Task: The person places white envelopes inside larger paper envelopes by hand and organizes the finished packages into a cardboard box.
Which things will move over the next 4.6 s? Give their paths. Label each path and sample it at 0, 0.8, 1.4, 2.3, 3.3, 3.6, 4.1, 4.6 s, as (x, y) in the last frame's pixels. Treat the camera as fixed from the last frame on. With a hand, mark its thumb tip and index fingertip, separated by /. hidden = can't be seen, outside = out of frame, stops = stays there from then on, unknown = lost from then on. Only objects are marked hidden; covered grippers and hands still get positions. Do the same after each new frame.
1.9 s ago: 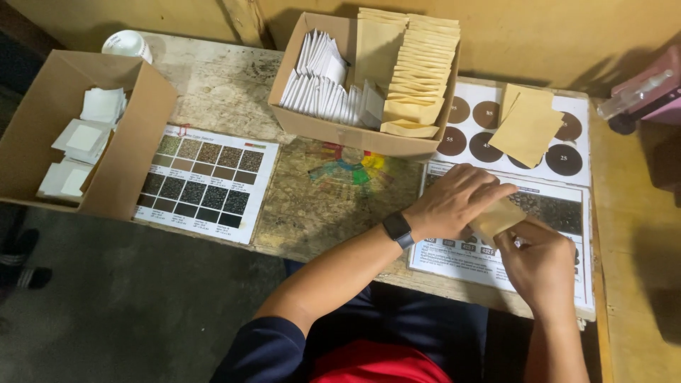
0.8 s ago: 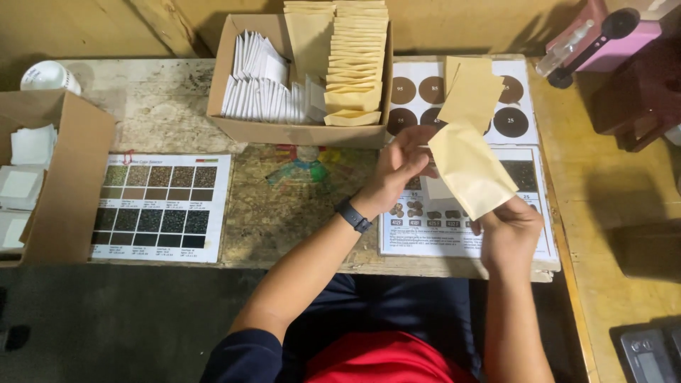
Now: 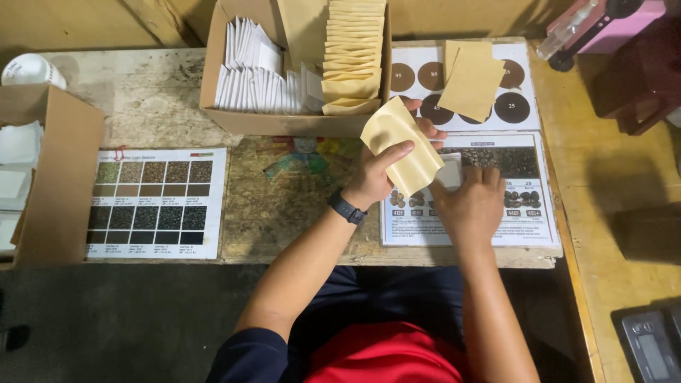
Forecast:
kraft paper envelope: (402, 147) (401, 149) (410, 153) (410, 156) (415, 145) (404, 138) (414, 145) (429, 148)
small white envelope: (449, 171) (434, 215) (445, 208) (452, 210) (433, 201) (422, 194) (412, 200) (443, 192)
left hand: (409, 145)/(418, 103) (394, 133)/(419, 96) (408, 139)/(430, 105) (421, 164)/(439, 102) (438, 163)/(453, 120) (420, 144)/(444, 116) (429, 133)/(444, 126) (423, 148)/(442, 132)
right hand: (439, 183)/(466, 174) (435, 201)/(443, 189) (447, 189)/(461, 191) (453, 190)/(465, 195) (435, 192)/(445, 190) (415, 216)/(424, 181) (426, 215)/(413, 187) (438, 197)/(451, 187)

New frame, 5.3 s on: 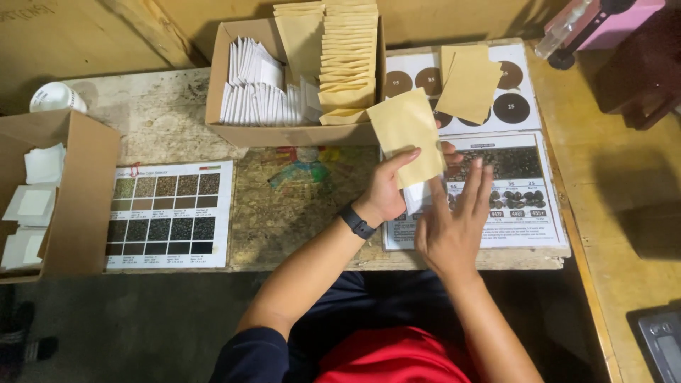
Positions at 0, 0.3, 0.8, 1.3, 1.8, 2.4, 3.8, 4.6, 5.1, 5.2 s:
kraft paper envelope: (406, 137) (413, 144) (410, 141) (414, 146) (452, 170) (434, 145) (411, 141) (433, 158) (440, 167) (440, 163)
small white envelope: (418, 193) (414, 198) (413, 194) (427, 196) (451, 223) (450, 198) (430, 189) hidden hidden hidden
left hand: (419, 151)/(440, 123) (440, 138)/(449, 135) (430, 133)/(441, 133) (431, 151)/(448, 139) (473, 190)/(486, 180) (461, 158)/(476, 147) (421, 148)/(447, 118) (451, 169)/(473, 159) (454, 186)/(477, 173) (432, 171)/(452, 166)
right hand: (432, 202)/(430, 171) (421, 217)/(411, 190) (428, 206)/(413, 185) (446, 214)/(457, 196) (466, 211)/(470, 200) (460, 190)/(458, 184) (433, 177)/(424, 172) (439, 171)/(443, 153) (457, 167)/(454, 149) (468, 163)/(458, 151)

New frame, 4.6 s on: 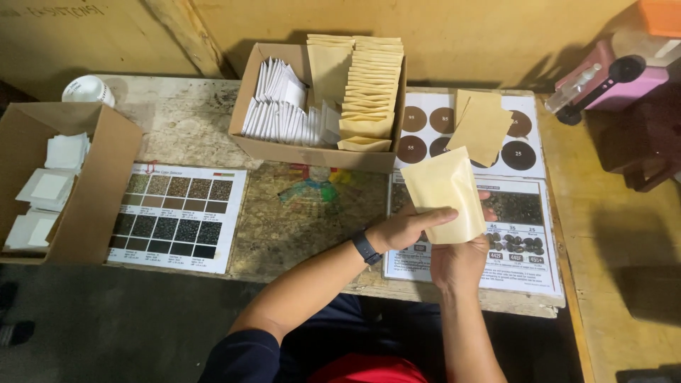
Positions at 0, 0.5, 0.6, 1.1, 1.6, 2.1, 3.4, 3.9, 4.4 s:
kraft paper envelope: (445, 196) (450, 205) (450, 201) (437, 158) (320, 46) (333, 67) (343, 80) stops
small white envelope: hidden hidden hidden hidden hidden hidden (352, 116) (460, 183) (456, 189)
left hand: (462, 209)/(484, 202) (464, 226)/(487, 216) (443, 208)/(462, 205) (412, 169)/(422, 164) (265, 105)/(263, 96) (271, 107)/(266, 93) (341, 138)/(334, 136) (447, 186)/(444, 173) (441, 177)/(440, 176)
right hand: (450, 209)/(455, 192) (467, 208)/(466, 190) (478, 205)/(470, 192) (460, 171)/(465, 186) (336, 38)/(338, 34) (348, 59)/(347, 54) (380, 107)/(383, 97) (456, 197)/(454, 190) (440, 197)/(443, 208)

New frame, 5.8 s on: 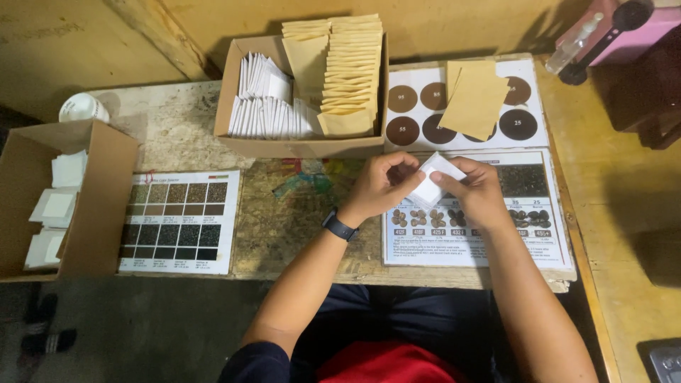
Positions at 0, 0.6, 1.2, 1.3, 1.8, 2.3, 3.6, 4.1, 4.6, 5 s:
small white envelope: (434, 181) (436, 187) (420, 192) (421, 192) (435, 177) (437, 179) (427, 184) (418, 187) (427, 190) (418, 192)
right hand: (427, 179)/(429, 175) (424, 185)/(423, 185) (418, 195)/(419, 197) (417, 193)/(415, 193) (431, 173)/(429, 176) (443, 172)/(439, 175) (429, 185)/(430, 187) (415, 187)/(415, 187) (425, 181)/(425, 183) (420, 185)/(421, 194)

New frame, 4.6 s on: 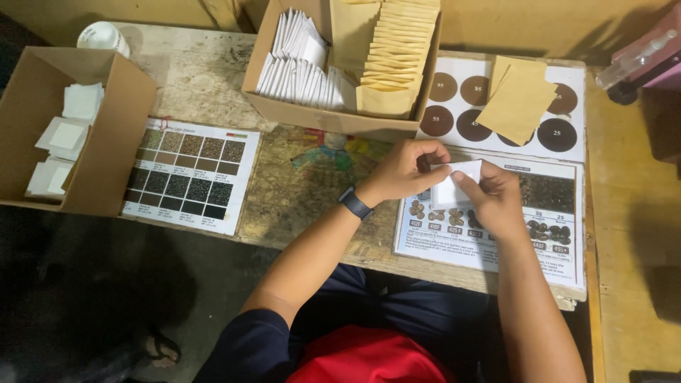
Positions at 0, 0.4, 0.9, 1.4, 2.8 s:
right hand: (453, 174)/(452, 176) (449, 177)/(448, 187) (469, 165)/(462, 169) (466, 178)/(463, 177) (441, 181)/(440, 181)

